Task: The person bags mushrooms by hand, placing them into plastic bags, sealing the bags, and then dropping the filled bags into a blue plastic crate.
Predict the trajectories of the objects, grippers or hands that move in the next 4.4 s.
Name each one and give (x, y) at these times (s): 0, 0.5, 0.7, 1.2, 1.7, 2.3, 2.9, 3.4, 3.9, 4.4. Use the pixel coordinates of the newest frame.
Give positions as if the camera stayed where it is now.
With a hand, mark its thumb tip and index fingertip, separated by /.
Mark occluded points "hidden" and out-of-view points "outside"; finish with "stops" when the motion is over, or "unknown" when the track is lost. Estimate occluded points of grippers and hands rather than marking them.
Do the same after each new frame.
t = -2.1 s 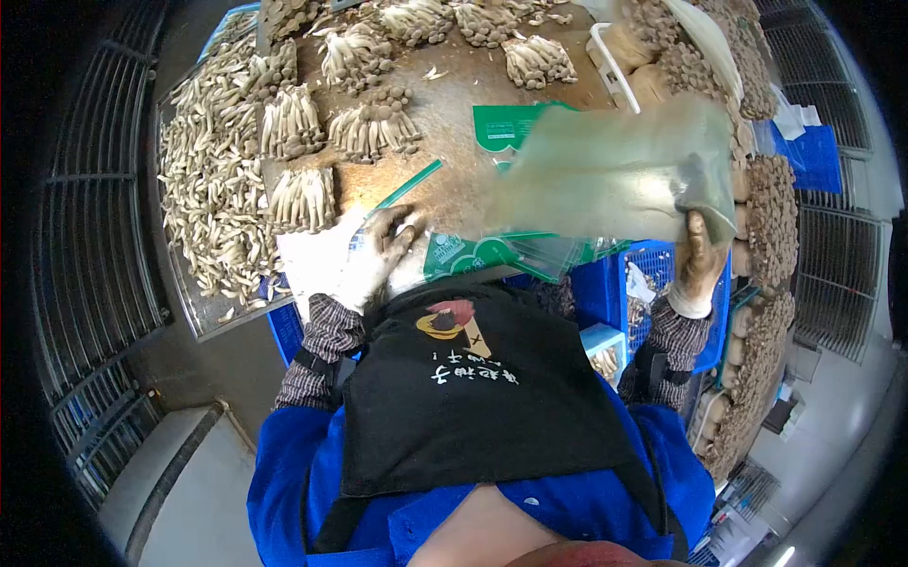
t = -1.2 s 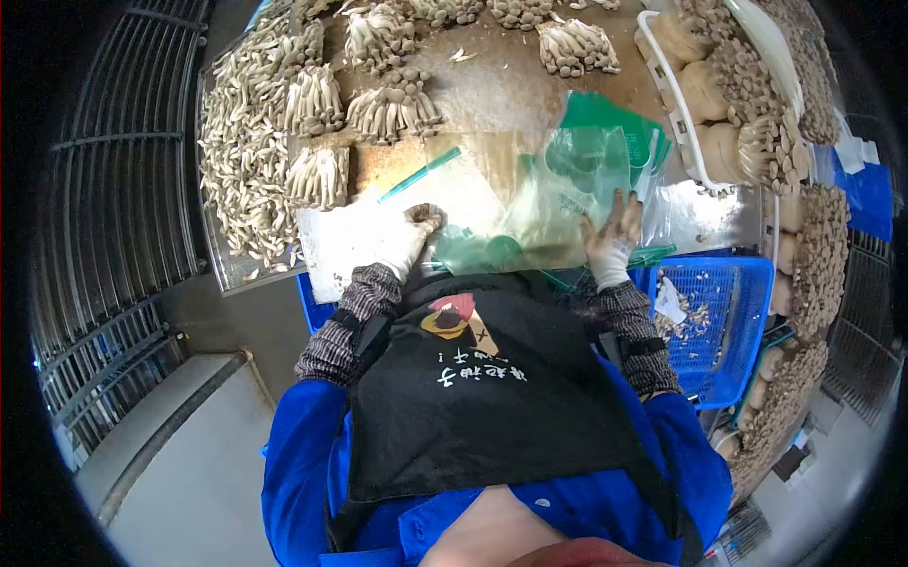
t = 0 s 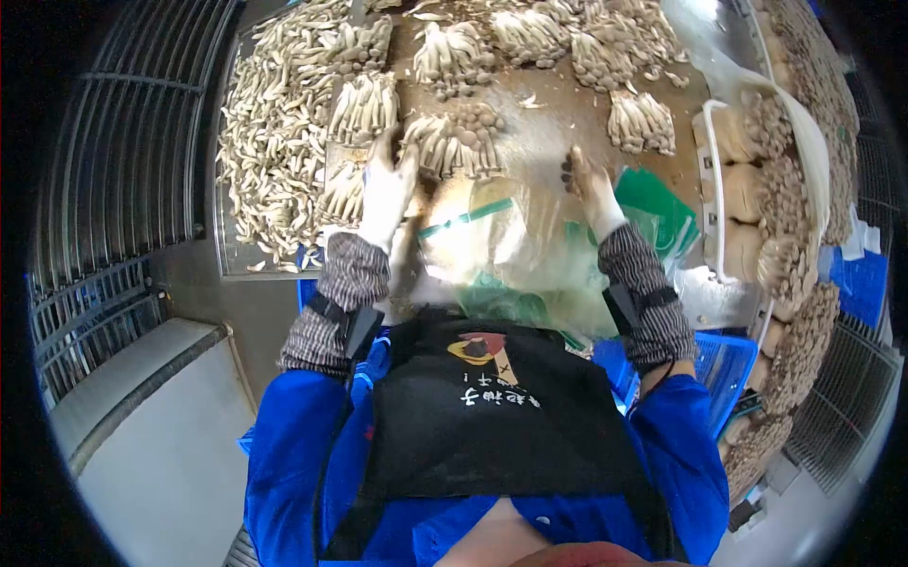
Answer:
bunch of mushrooms: (454, 142) (459, 145) (461, 147) (468, 142) (465, 144) (553, 278) (568, 293) (555, 284) (558, 288) (569, 280)
left hand: (412, 146)/(397, 127) (435, 132)/(417, 135) (443, 130)/(422, 136) (450, 120)/(437, 124) (452, 119)/(447, 115) (579, 280)/(588, 256) (605, 279)/(622, 257) (523, 299)/(526, 288) (531, 293)/(537, 290) (561, 273)/(521, 242)
right hand: (574, 149)/(564, 160) (471, 120)/(476, 126) (475, 131)/(485, 116) (479, 117)/(471, 120) (475, 123)/(467, 123) (563, 291)/(549, 279) (543, 290)/(511, 278) (530, 323)/(545, 304) (545, 317)/(579, 285) (601, 305)/(611, 285)

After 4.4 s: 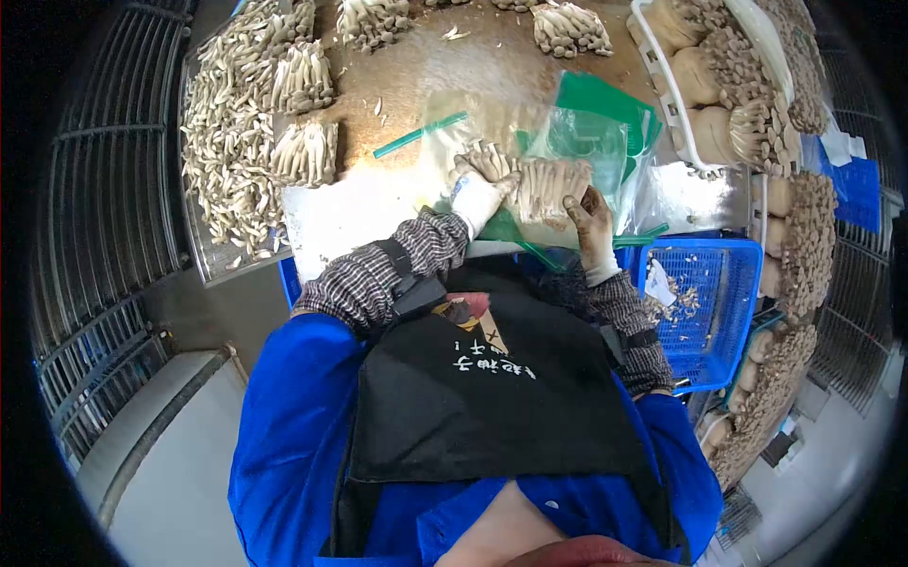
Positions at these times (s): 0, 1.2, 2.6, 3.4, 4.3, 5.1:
translucent greenish plastic sheet: (522, 167) (522, 167) (522, 167) (520, 158) (499, 141) (493, 126)
bunch of mushrooms: (528, 184) (522, 172) (519, 187) (503, 177) (480, 166) (463, 157)
left hand: (515, 176)/(469, 158) (494, 180)/(452, 133) (480, 187)/(466, 161) (494, 191)/(456, 154) (472, 196)/(460, 151) (428, 144)/(411, 129)
right hand: (566, 199)/(574, 180) (565, 187)/(560, 179) (564, 216)/(555, 213) (583, 215)/(610, 218) (488, 192)/(482, 178) (492, 203)/(469, 186)

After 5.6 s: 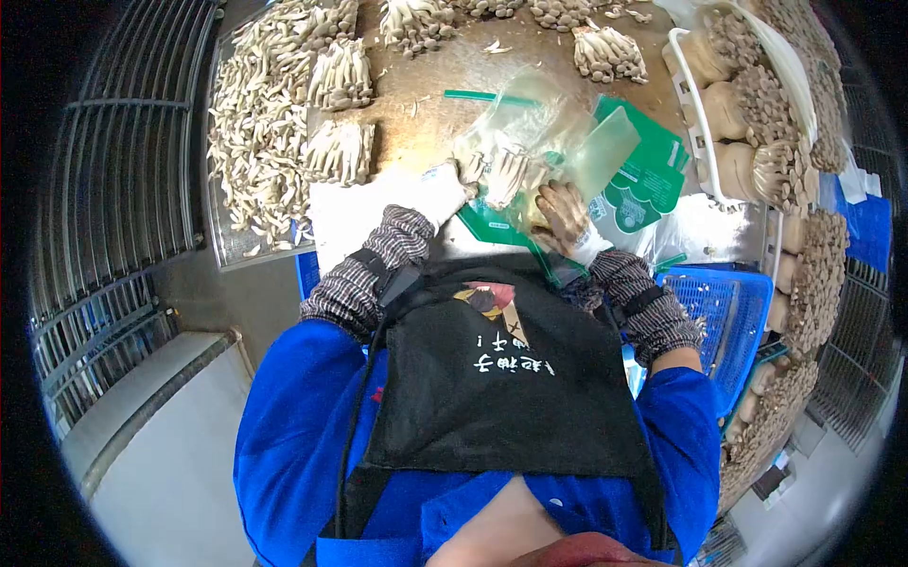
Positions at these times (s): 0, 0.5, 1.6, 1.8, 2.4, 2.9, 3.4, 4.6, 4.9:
translucent greenish plastic sheet: (533, 156) (540, 161) (540, 147) (563, 151) (562, 160) (556, 175) (546, 188) (542, 204) (544, 201)
bunch of mushrooms: (508, 177) (523, 177) (522, 166) (530, 168) (524, 180) (527, 187) (517, 180) stops
left hand: (478, 186)/(457, 176) (522, 200)/(509, 193) (482, 138)/(473, 118) (511, 161)/(505, 155) (518, 195)/(520, 178) (520, 192)/(528, 176) (513, 229)/(524, 172) (516, 190)/(505, 181) (492, 169)/(483, 160)
right hand: (538, 235)/(537, 200) (540, 235)/(548, 200) (524, 221)/(512, 188) (518, 214)/(512, 185) (515, 211)/(527, 167) (559, 202)/(514, 145) (551, 197)/(522, 138) (529, 210)/(521, 139) (534, 206)/(519, 136)

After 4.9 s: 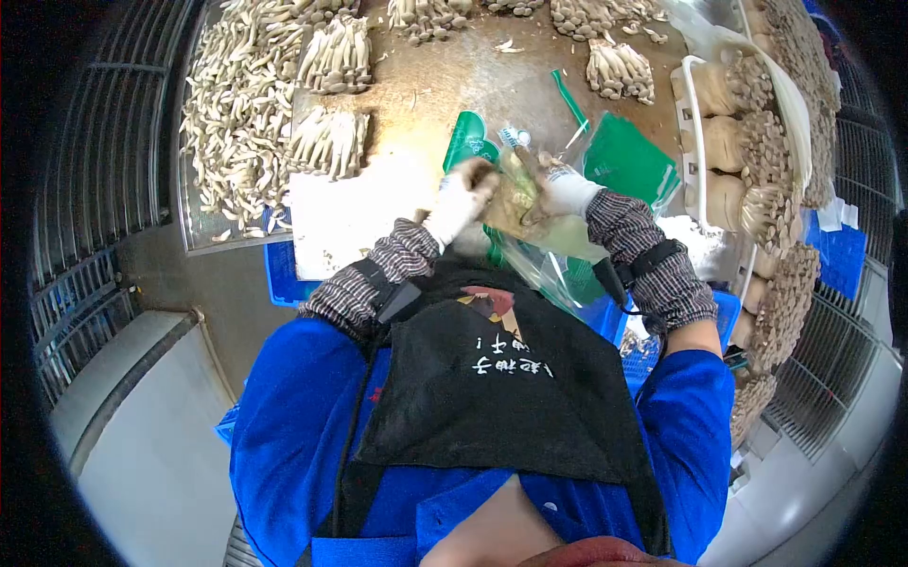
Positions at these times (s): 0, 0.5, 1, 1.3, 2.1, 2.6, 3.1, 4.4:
translucent greenish plastic sheet: (539, 215) (547, 210) (593, 237) (599, 265) (585, 262) (581, 266) (587, 270) (586, 257)
bunch of mushrooms: (514, 193) (518, 183) (576, 202) (587, 231) (574, 232) (572, 230) (581, 235) (575, 222)
clear zip bag with green print: (514, 135) (516, 143) (520, 150) (519, 151) (482, 209) (511, 184) (489, 186) (501, 172)
left hand: (493, 180)/(484, 167) (476, 174)/(450, 155) (467, 216)/(482, 182) (463, 195)/(473, 184) (415, 155)/(406, 147) (528, 234)/(519, 212) (508, 203)/(504, 189) (528, 226)/(525, 199)
right hand: (529, 220)/(523, 146) (533, 209)/(532, 144) (587, 229)/(607, 165) (595, 263)/(623, 206) (577, 257)/(603, 204) (578, 256)/(606, 206) (584, 259)/(612, 210) (582, 246)/(600, 195)

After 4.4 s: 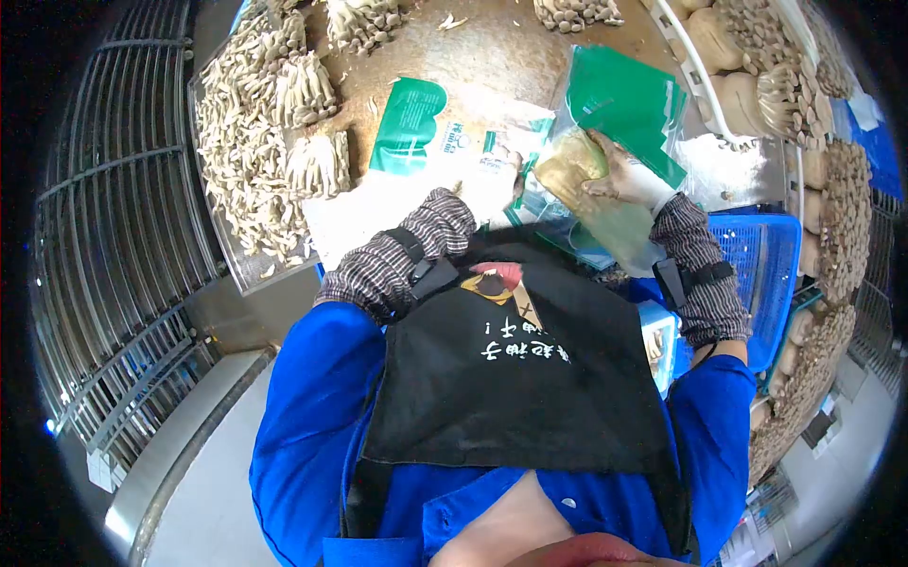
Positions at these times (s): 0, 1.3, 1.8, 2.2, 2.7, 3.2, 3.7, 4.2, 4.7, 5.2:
translucent greenish plastic sheet: (596, 201) (558, 181) (585, 177) (593, 168) (613, 170) (587, 184) (584, 183) (584, 166) (586, 153) (588, 149)
bunch of mushrooms: (572, 167) (527, 165) (539, 179) (543, 169) (565, 172) (559, 167) (559, 159) (543, 152) (537, 144) (538, 143)
clear zip bag with green print: (457, 139) (434, 152) (445, 152) (453, 149) (445, 160) (458, 154) (460, 156) (455, 119) (454, 114) (456, 101)
left hand: (525, 185)/(515, 159) (477, 156)/(477, 156) (503, 161)/(494, 154) (509, 179)/(496, 166) (493, 148)/(479, 148) (527, 172)/(523, 161) (524, 153)/(514, 153) (515, 129)/(509, 120) (510, 129)/(504, 122) (518, 141)/(509, 135)
right hand: (586, 190)/(592, 132) (544, 187)/(533, 119) (542, 204)/(526, 140) (549, 209)/(530, 144) (566, 206)/(551, 145) (591, 200)/(580, 121) (577, 191)/(582, 120) (568, 187)/(562, 124) (552, 179)/(533, 124) (543, 172)/(538, 117)

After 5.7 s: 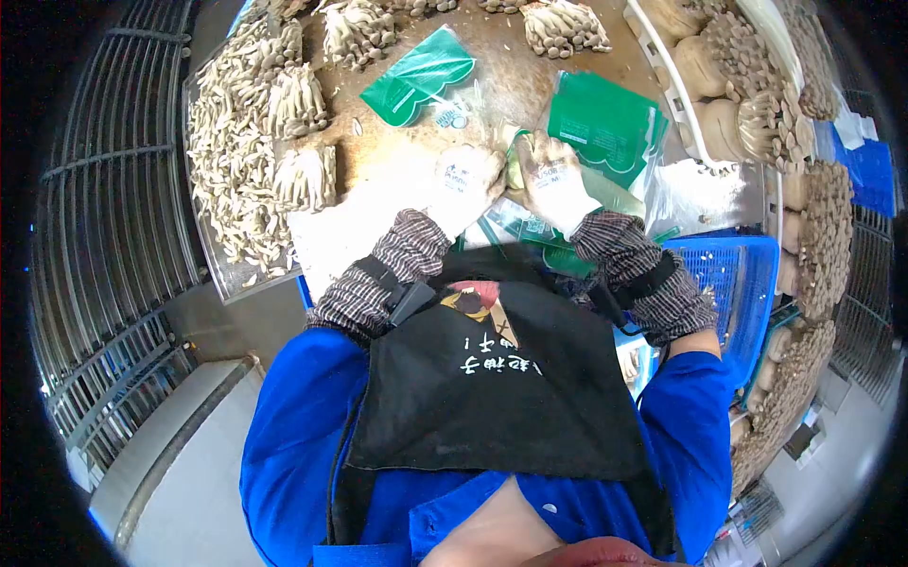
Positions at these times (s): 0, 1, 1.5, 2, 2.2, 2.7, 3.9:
translucent greenish plastic sheet: (565, 177) (534, 207) (530, 200) (520, 191) (474, 202) (483, 236) (481, 212)
bunch of mushrooms: (516, 163) (502, 164) (502, 152) (492, 128) (469, 128) (479, 189) (467, 175)
clear zip bag with green print: (448, 113) (466, 101) (469, 95) (459, 66) (457, 60) (462, 118) (447, 109)
left hand: (503, 176)/(497, 164) (493, 180)/(465, 157) (474, 145)/(480, 149) (467, 124)/(492, 124) (431, 125)/(461, 128) (435, 179)/(466, 187) (408, 178)/(418, 186)
right hand: (508, 188)/(524, 137) (516, 177)/(529, 129) (519, 172)/(533, 125) (501, 132)/(524, 98) (510, 118)/(512, 106) (507, 170)/(506, 169) (508, 168)/(500, 168)

